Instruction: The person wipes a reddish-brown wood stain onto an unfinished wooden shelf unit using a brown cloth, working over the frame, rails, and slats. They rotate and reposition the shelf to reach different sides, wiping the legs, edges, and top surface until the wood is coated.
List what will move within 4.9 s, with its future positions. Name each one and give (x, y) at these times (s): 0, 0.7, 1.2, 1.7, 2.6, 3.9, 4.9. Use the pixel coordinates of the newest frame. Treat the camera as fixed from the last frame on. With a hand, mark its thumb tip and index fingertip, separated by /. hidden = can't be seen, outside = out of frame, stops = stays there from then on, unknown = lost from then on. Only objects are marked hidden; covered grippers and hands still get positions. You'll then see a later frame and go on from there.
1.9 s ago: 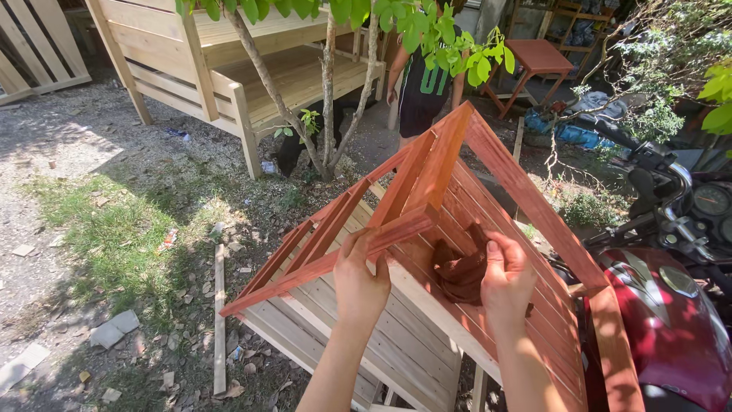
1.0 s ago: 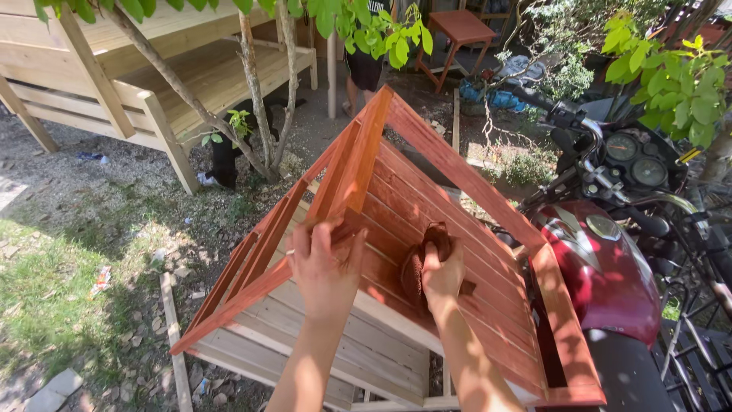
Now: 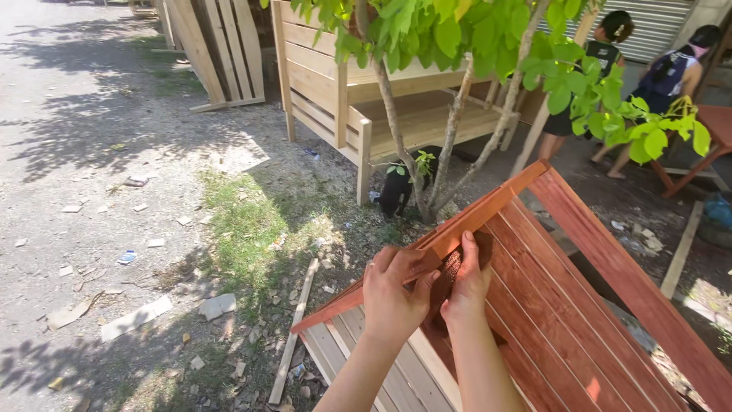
partly stained wooden shelf unit: (509, 320) (422, 289) (387, 283) (413, 273) stops
brown cloth: (448, 280) (326, 236) (282, 238) (338, 224) (360, 191) (317, 199) (323, 190)
left hand: (431, 271)/(418, 255) (307, 215)/(297, 210) (264, 222)/(256, 218) (315, 247)/(318, 228) (343, 205)/(348, 197) (280, 196)/(285, 192) (275, 194)/(284, 189)
right hand: (469, 232)/(461, 225) (335, 196)/(345, 192) (288, 207)/(301, 204) (351, 204)/(358, 206) (384, 172)/(379, 173) (279, 215)/(303, 203) (351, 187)/(364, 177)

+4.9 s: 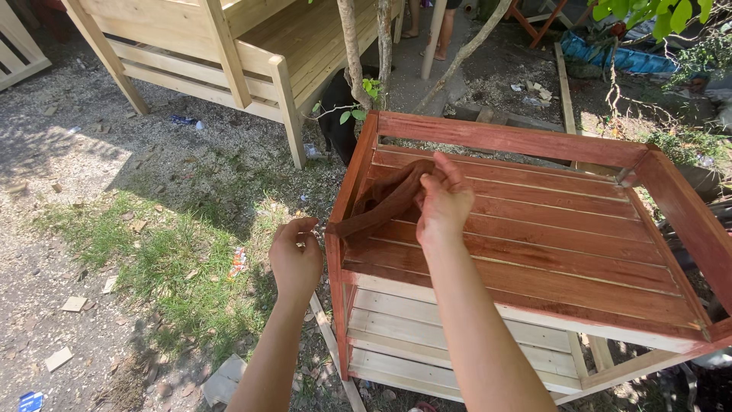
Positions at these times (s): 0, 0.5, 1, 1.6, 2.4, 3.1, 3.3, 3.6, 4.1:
brown cloth: (383, 200) (395, 214) (388, 218) (386, 221) (391, 219) (393, 220) (397, 222) (390, 212) (387, 217)
left hand: (308, 237)/(314, 222) (320, 226)/(317, 221) (325, 236)/(316, 232) (333, 240)/(319, 234) (313, 218)/(311, 218) (308, 209)/(307, 210) (306, 212)/(306, 213) stops
right hand: (423, 179)/(434, 158) (349, 230)/(355, 208) (336, 247)/(340, 231) (337, 251)/(344, 238) (346, 214)/(349, 205) (346, 223)/(346, 213) (352, 191)/(354, 181) (342, 228)/(344, 220) (340, 247)/(341, 240)

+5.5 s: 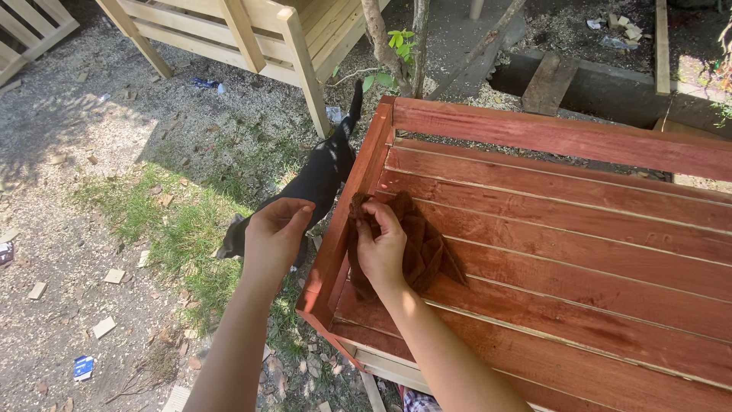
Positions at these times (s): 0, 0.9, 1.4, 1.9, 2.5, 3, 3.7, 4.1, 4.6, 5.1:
brown cloth: (412, 246) (414, 240) (403, 245) (409, 246) (379, 247) (381, 237) (396, 197) (453, 159) (426, 209) (480, 176)
left hand: (304, 211)/(309, 210) (304, 206)/(308, 205) (305, 212)/(312, 211) (311, 203)/(316, 201) (337, 167)/(339, 166) (348, 154)/(349, 153) (339, 152)/(339, 152) (386, 168)/(387, 159) (407, 181)/(407, 174) (451, 191)/(450, 184)
right hand: (361, 220)/(364, 207) (359, 209)/(366, 192) (349, 252)/(350, 222) (367, 189)/(367, 160) (380, 167)/(383, 141) (382, 157)/(383, 131) (413, 119)/(412, 85) (489, 55)/(501, 26) (394, 125)/(387, 95) (566, 152)/(554, 123)

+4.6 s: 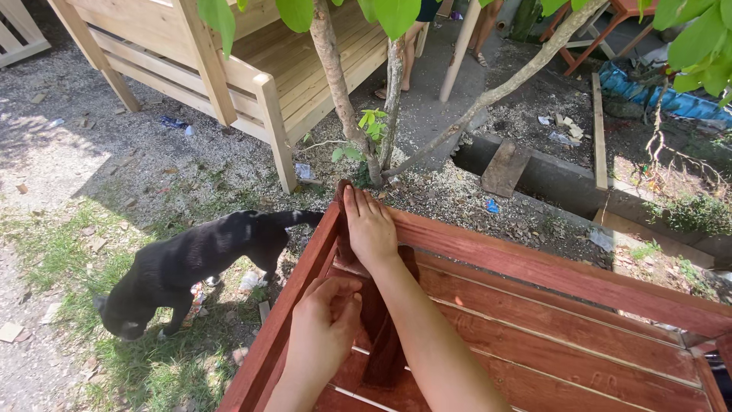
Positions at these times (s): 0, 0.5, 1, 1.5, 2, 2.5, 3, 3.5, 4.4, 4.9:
brown cloth: (377, 309) (435, 277) (418, 308) (390, 312) (389, 305) (394, 297) (403, 269) (444, 295) (625, 391) (580, 342)
left hand: (355, 296)/(356, 287) (400, 310)/(400, 301) (375, 295)/(366, 267) (364, 303)/(362, 284) (382, 292)/(378, 273) (367, 297)/(366, 277) (415, 300)/(414, 280) (440, 345)/(430, 310) outside/(585, 357) (539, 342)/(521, 325)
right hand: (353, 217)/(349, 187) (516, 265)/(505, 235) (438, 246)/(427, 219) (355, 221)/(350, 190) (374, 217)/(362, 199) (343, 236)/(356, 193) (421, 241)/(425, 218) (557, 294)/(554, 259) (692, 332)/(715, 302) (672, 331)/(708, 296)

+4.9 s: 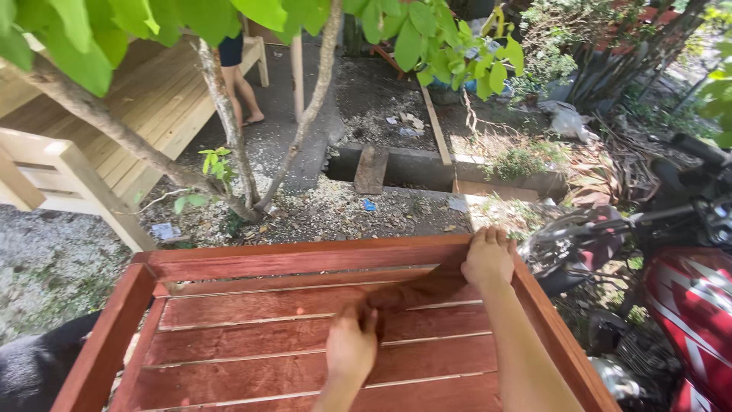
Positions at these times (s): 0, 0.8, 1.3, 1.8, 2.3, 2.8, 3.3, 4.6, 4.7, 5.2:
brown cloth: (412, 294) (149, 309) (199, 295) (427, 269) (419, 287) (433, 296) (431, 282) (430, 303) (432, 303) (436, 270)
left hand: (375, 308)/(362, 300) (133, 315)/(135, 309) (199, 295)/(196, 296) (418, 274)/(417, 274) (416, 294)/(411, 280) (431, 282)/(438, 261) (433, 273)/(429, 256) (429, 299)/(430, 286) (431, 298)/(432, 285) (431, 284)/(433, 273)
right hand: (471, 259)/(482, 224) (182, 269)/(193, 236) (236, 265)/(230, 240) (473, 253)/(476, 231) (471, 272)/(487, 246) (445, 289)/(428, 280) (460, 255)/(485, 244) (466, 280)/(479, 267) (467, 278)/(474, 271) (445, 257)/(475, 248)

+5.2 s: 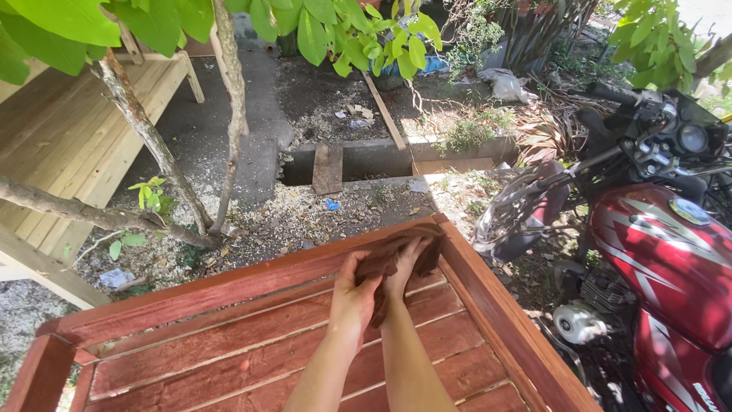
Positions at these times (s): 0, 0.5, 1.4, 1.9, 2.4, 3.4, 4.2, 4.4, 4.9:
brown cloth: (387, 257) (322, 286) (384, 260) (376, 267) (372, 271) (329, 272) (182, 328) (242, 298) (238, 310)
left hand: (379, 274)/(379, 262) (279, 283)/(277, 266) (348, 292)/(341, 280) (341, 304)/(335, 291) (325, 308)/(322, 300) (250, 327)/(246, 324) (137, 385)/(131, 391) (192, 345)/(184, 351) (183, 353)/(178, 362)
right hand: (396, 242)/(423, 227) (314, 285)/(335, 260) (397, 239)/(419, 227) (388, 245)/(408, 235) (366, 266)/(382, 256) (337, 251)/(361, 247) (204, 301)/(220, 284) (294, 267)/(307, 259) (251, 302)/(235, 296)

